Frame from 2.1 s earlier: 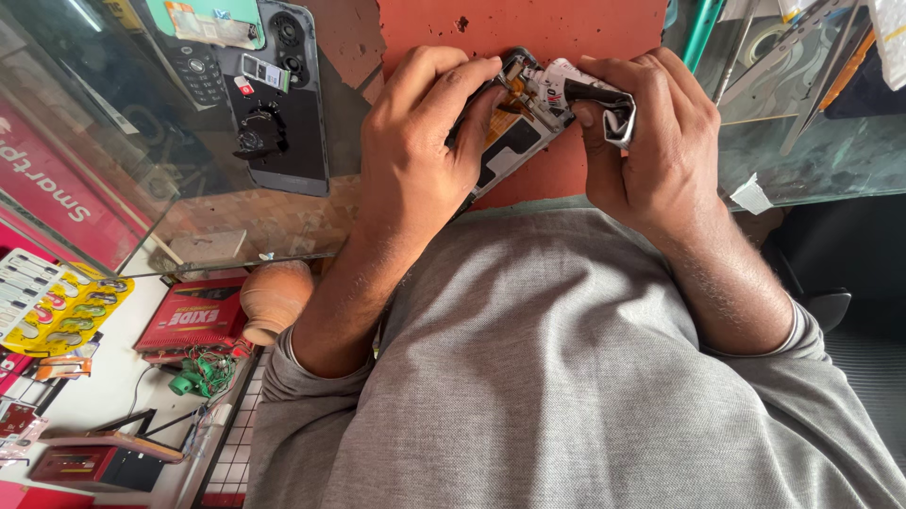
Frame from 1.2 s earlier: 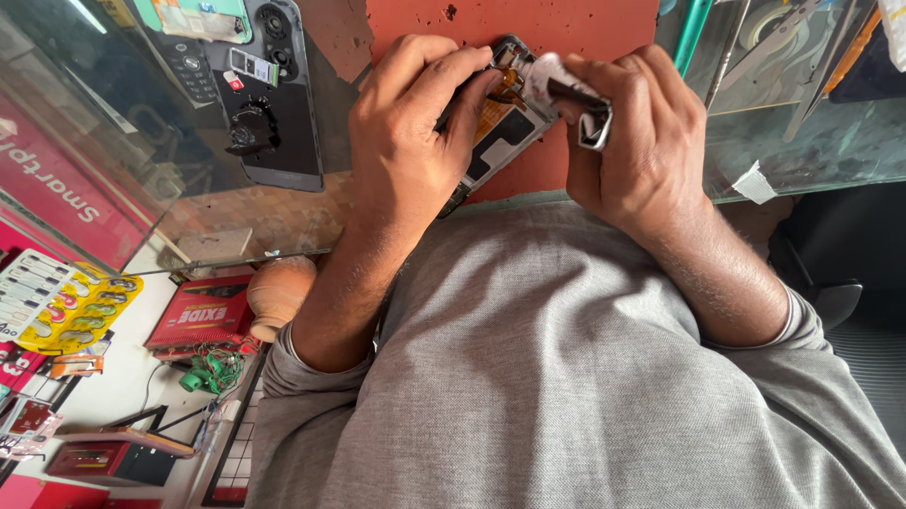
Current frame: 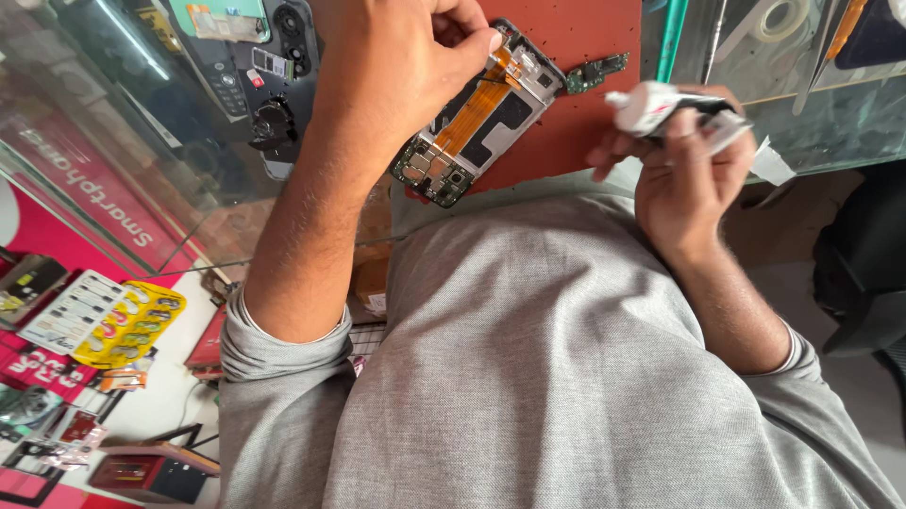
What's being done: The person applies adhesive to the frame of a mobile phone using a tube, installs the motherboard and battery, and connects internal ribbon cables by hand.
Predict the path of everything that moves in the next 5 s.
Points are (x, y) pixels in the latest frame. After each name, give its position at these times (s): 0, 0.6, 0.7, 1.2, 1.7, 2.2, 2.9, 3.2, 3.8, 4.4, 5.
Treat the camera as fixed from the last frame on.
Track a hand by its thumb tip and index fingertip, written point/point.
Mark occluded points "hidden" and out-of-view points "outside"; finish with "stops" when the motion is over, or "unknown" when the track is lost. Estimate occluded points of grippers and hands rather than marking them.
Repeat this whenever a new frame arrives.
white and black glue tube: (679, 116) (729, 73) (712, 76) (458, 250) (397, 134) hidden hidden hidden hidden hidden hidden
opened phone frame with orange ribbon cable: (477, 115) (477, 115) (477, 115) (477, 115) (477, 115) (512, 102) (520, 91) (527, 85) (524, 74) (521, 59) (517, 62)
small white glue cap: hidden (368, 47) (392, 64) hidden hidden hidden hidden hidden hidden hidden hidden
left hand: (491, 29)/(477, 35) (430, 7)/outside (447, 56)/(445, 28) (462, 198)/(509, 158) (449, 98)/(437, 92) (510, 34)/(501, 25) (509, 48)/(502, 23) (515, 39)/(506, 13) (513, 22)/outside (512, 3)/(495, 3) (509, 9)/(499, 4)
right hand: (685, 112)/(666, 103) (717, 86)/(744, 53) (700, 88)/(745, 62) (523, 215)/(478, 189) (562, 39)/(554, 37) (567, 38)/(561, 21) (552, 21)/(561, 18) (555, 13)/(567, 18) (561, 2)/outside (532, 13)/outside outside

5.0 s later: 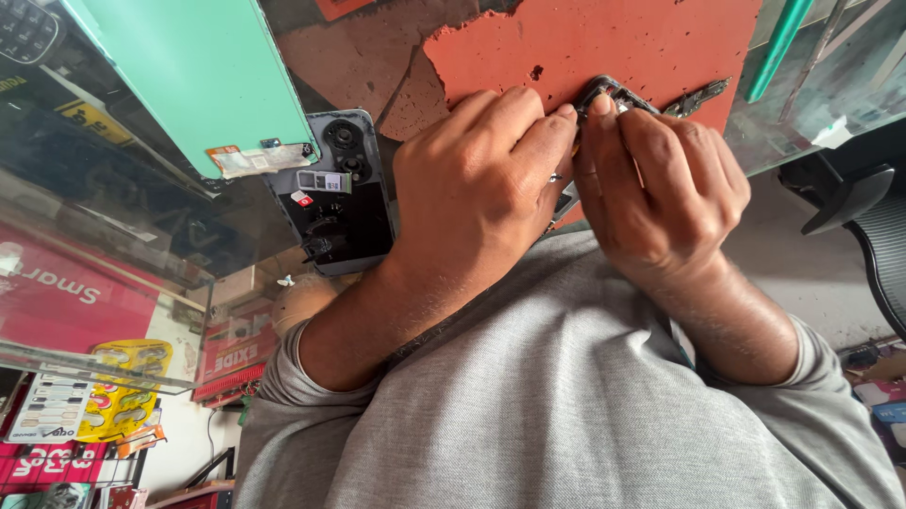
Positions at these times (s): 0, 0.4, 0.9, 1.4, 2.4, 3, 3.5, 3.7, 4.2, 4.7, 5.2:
white and black glue tube: hidden hidden hidden hidden hidden hidden hidden hidden (424, 180) (429, 181) (408, 167)
opened phone frame with orange ribbon cable: (568, 170) (569, 164) (570, 164) (570, 161) (565, 166) (579, 162) (580, 157) (589, 154) (591, 145) (586, 148) (572, 163)
left hand: (563, 128)/(555, 128) (562, 126)/(554, 123) (564, 122)/(556, 122) (558, 134)/(562, 114) (554, 128)/(546, 123) (559, 135)/(546, 127) (563, 120)/(548, 123) (558, 143)/(572, 105) (541, 129)/(572, 84) (546, 129)/(562, 84) (544, 149)/(540, 135)
right hand: (590, 110)/(600, 91) (587, 104)/(593, 101) (585, 112)/(589, 102) (596, 123)/(599, 96) (592, 127)/(593, 109) (617, 94)/(624, 87) (613, 95)/(628, 95) (609, 85)/(623, 86) (625, 82)/(630, 73) (606, 87)/(621, 85) (632, 80)/(626, 81)

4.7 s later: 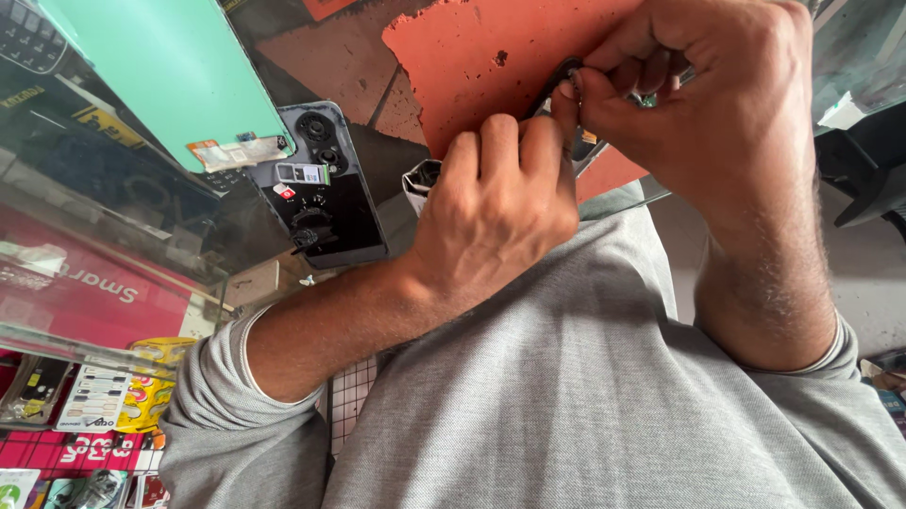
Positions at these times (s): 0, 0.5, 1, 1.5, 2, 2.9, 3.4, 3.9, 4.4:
white and black glue tube: (423, 184) (400, 167) (433, 240) (489, 275) (448, 221) (353, 94) stops
opened phone frame with orange ribbon cable: (580, 144) (567, 160) (518, 160) (518, 160) (518, 160) (534, 163) (534, 153) (534, 165) (528, 159)
small green circuit board: (653, 105) (653, 105) (653, 105) (653, 105) (653, 105) (600, 73) (551, 76) (545, 101) (544, 95)
small white glue cap: hidden hidden (460, 220) hidden hidden (367, 9) stops
left hand: (537, 127)/(550, 81) (537, 147)/(532, 133) (504, 212)/(505, 151) (496, 241)/(522, 186) (403, 102)/(376, 80) (527, 127)/(548, 100) (507, 153)/(547, 130) (499, 171)/(557, 144) (515, 109)/(500, 118)
right hand: (597, 81)/(611, 79) (624, 73)/(617, 74) (725, 80)/(706, 88) (588, 256)/(585, 253) (667, 143)/(679, 109) (622, 83)/(637, 74) (589, 82)/(594, 80) (577, 99)/(589, 99) (574, 98)/(587, 98)

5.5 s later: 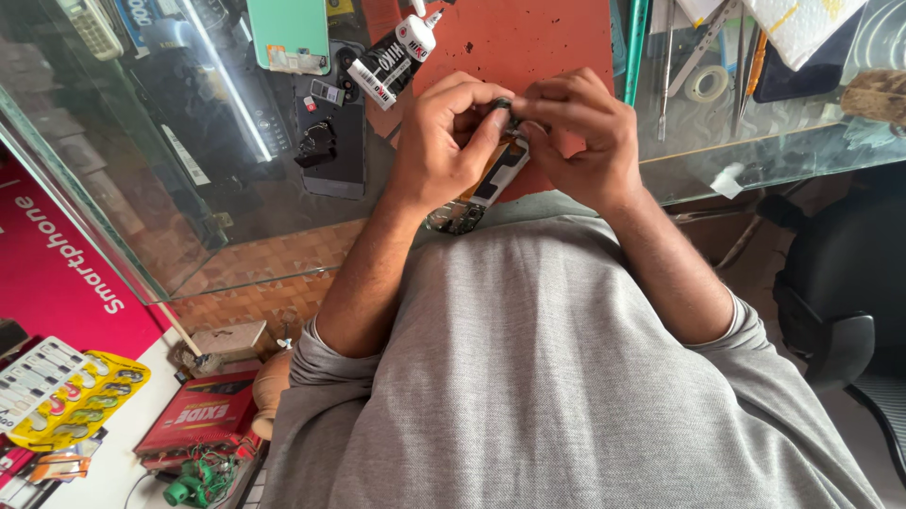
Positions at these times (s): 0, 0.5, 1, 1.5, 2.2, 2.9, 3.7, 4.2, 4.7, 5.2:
opened phone frame with orange ribbon cable: (490, 167) (487, 167) (483, 168) (487, 166) (497, 170) (505, 173) (507, 164) (510, 164) (508, 161) (513, 152)
small green circuit board: (507, 110) (505, 114) (504, 111) (509, 108) (512, 126) (516, 149) (519, 129) (522, 130) stops
left hand: (501, 112)/(510, 103) (493, 106)/(499, 99) (490, 106)/(496, 97) (489, 104)/(500, 91) (485, 129)/(497, 109) (486, 147)/(497, 120) (486, 140)/(502, 103) (495, 146)/(510, 105) (496, 133)/(510, 106) (502, 132)/(508, 99)
right hand: (528, 125)/(521, 108) (520, 130)/(525, 120) (520, 120)/(529, 121) (524, 121)/(535, 106) (524, 141)/(543, 118) (535, 155)/(547, 135) (536, 132)/(547, 114) (531, 134)/(543, 112) stops

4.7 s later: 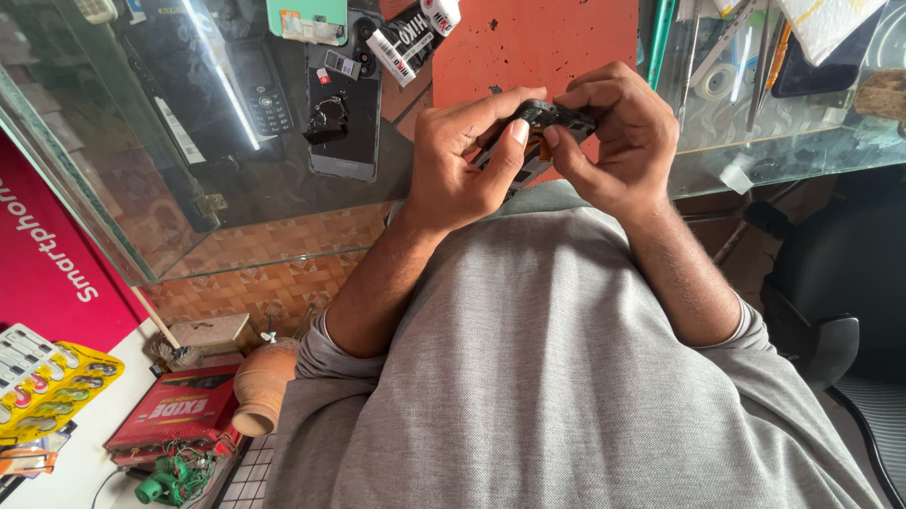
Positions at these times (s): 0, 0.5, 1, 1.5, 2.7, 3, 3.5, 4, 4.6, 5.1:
opened phone frame with orange ribbon cable: (529, 151) (535, 142) (537, 139) (538, 135) (529, 151) stops
left hand: (523, 120)/(539, 92) (529, 119)/(538, 85) (531, 123)/(541, 87) (529, 121)/(540, 81) (529, 148)/(528, 110) (529, 151)/(533, 116) (536, 145)/(526, 109) (541, 146)/(522, 110) (541, 151)/(526, 116) (542, 147)/(524, 118)

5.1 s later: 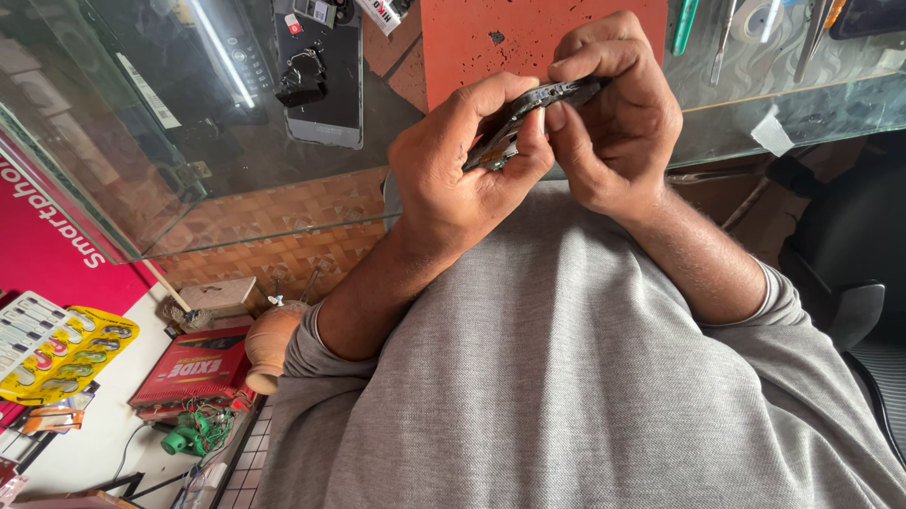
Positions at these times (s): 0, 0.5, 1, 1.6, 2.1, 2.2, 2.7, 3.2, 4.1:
opened phone frame with orange ribbon cable: (527, 117) (526, 119) (531, 138) (530, 143) (533, 138) (534, 134) (523, 117) stops
left hand: (545, 115)/(523, 82) (537, 123)/(524, 78) (547, 140)/(526, 111) (548, 142)/(525, 117) (540, 139)/(522, 108) (537, 139)/(526, 105) (499, 104)/(492, 51) (517, 107)/(506, 62) (535, 104)/(506, 49)
right hand: (552, 101)/(561, 73) (553, 102)/(567, 73) (556, 131)/(564, 100) (554, 135)/(565, 109) (552, 134)/(562, 107) (555, 126)/(564, 102) (540, 105)/(570, 53) (552, 91)/(558, 84) (552, 76)/(567, 67)

